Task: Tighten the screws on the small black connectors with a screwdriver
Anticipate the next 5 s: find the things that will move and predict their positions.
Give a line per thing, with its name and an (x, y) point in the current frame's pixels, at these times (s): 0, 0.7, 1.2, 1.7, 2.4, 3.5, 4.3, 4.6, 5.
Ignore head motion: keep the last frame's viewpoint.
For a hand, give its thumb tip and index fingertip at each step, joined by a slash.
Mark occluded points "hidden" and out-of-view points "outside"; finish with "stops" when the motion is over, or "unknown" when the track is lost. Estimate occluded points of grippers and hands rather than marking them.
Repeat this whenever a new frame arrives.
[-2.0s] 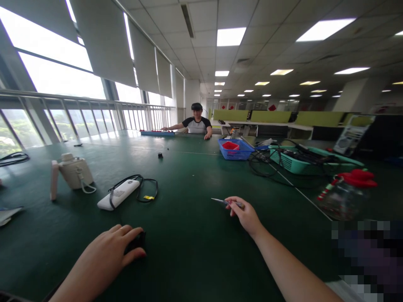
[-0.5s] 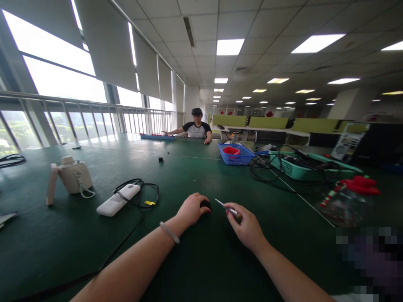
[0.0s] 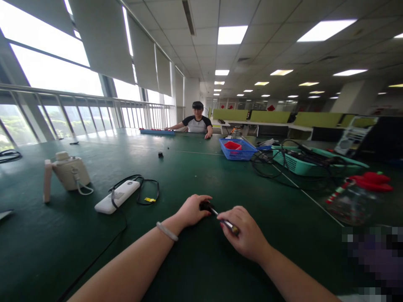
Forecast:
slim metal screwdriver: (225, 221) (220, 231) (220, 230) (221, 231) (221, 226) (223, 223) (233, 211) (237, 214) (228, 220)
right hand: (224, 224)/(217, 220) (220, 236)/(211, 231) (219, 232)/(211, 229) (219, 231)/(211, 228) (221, 230)/(215, 227) (222, 225)/(216, 223) (232, 208)/(229, 215) (237, 209)/(233, 218) (227, 218)/(223, 222)

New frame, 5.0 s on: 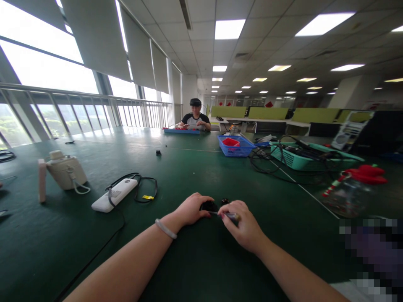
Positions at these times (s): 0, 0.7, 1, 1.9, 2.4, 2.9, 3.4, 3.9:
slim metal screwdriver: (225, 215) (231, 207) (237, 202) (245, 200) (245, 202) (244, 204) (250, 198) (247, 192)
bunch of small black connectors: (209, 206) (209, 206) (209, 203) (210, 207) (215, 214) (203, 235) (147, 250) (132, 249)
left hand: (210, 215)/(214, 200) (212, 213)/(214, 200) (210, 205)/(215, 196) (209, 199)/(209, 199) (223, 220)/(225, 210) (210, 243)/(219, 230) (150, 263)/(165, 245) (132, 233)/(138, 218)
right hand: (224, 213)/(221, 217) (230, 206)/(226, 208) (239, 199)/(233, 202) (248, 195)/(243, 201) (249, 194)/(246, 200) (248, 194)/(248, 202) (255, 192)/(255, 196) (256, 194)/(254, 190)

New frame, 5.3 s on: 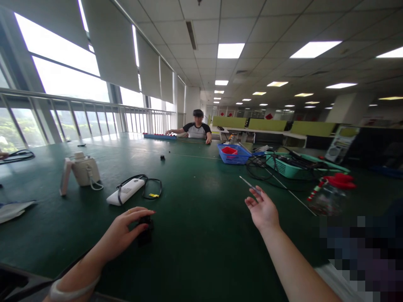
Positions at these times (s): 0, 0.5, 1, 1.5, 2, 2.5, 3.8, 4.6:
slim metal screwdriver: (252, 187) (233, 207) (234, 207) (234, 208) (233, 208) (249, 192) (242, 202) (241, 202)
left hand: (146, 224)/(153, 212) (149, 225)/(155, 218) (150, 230)/(158, 219) (150, 232)/(155, 226) (149, 233)/(155, 227) (148, 232)/(152, 229) (143, 220)/(152, 212) (144, 226)/(151, 218)
right hand: (260, 192)/(256, 188) (235, 195)/(235, 203) (236, 196)/(235, 204) (236, 196)/(235, 204) (236, 196)/(236, 203) (251, 189)/(249, 193) (248, 191)/(244, 199) (246, 191)/(243, 200)

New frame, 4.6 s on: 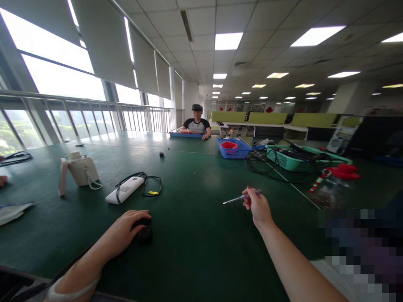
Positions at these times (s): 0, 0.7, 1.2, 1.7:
left hand: (144, 224)/(151, 216) (139, 243)/(158, 231) (143, 239)/(160, 231) (147, 239)/(160, 228)

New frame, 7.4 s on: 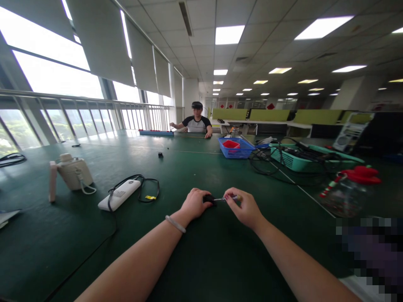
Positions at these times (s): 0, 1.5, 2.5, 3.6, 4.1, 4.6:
slim metal screwdriver: (227, 199) (219, 212) (224, 210) (229, 200) (228, 198) (229, 203)
right hand: (226, 196)/(225, 201) (219, 216)/(218, 217) (222, 212)/(219, 212) (228, 199)/(227, 201) (229, 194)/(227, 199) (229, 199)/(227, 206)

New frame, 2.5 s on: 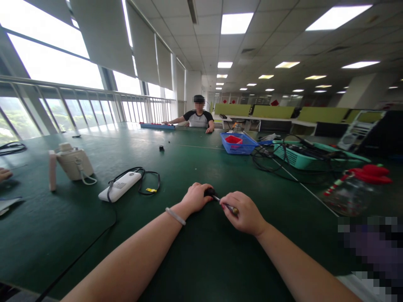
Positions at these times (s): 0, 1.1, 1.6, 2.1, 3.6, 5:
slim metal screwdriver: (226, 205) (232, 195) (231, 193) (232, 198) (237, 188) (247, 189)
bunch of small black connectors: (210, 193) (212, 193) (212, 195) (213, 195) (213, 193) (218, 215)
left hand: (212, 198)/(213, 188) (212, 198)/(214, 187) (213, 201)/(216, 190) (213, 202)/(216, 189) (205, 189)/(211, 183) (223, 220)/(226, 212)
right hand: (225, 207)/(221, 207) (231, 194)/(229, 195) (232, 189)/(229, 194) (232, 194)/(230, 201) (238, 185)/(234, 187) (252, 184)/(247, 188)

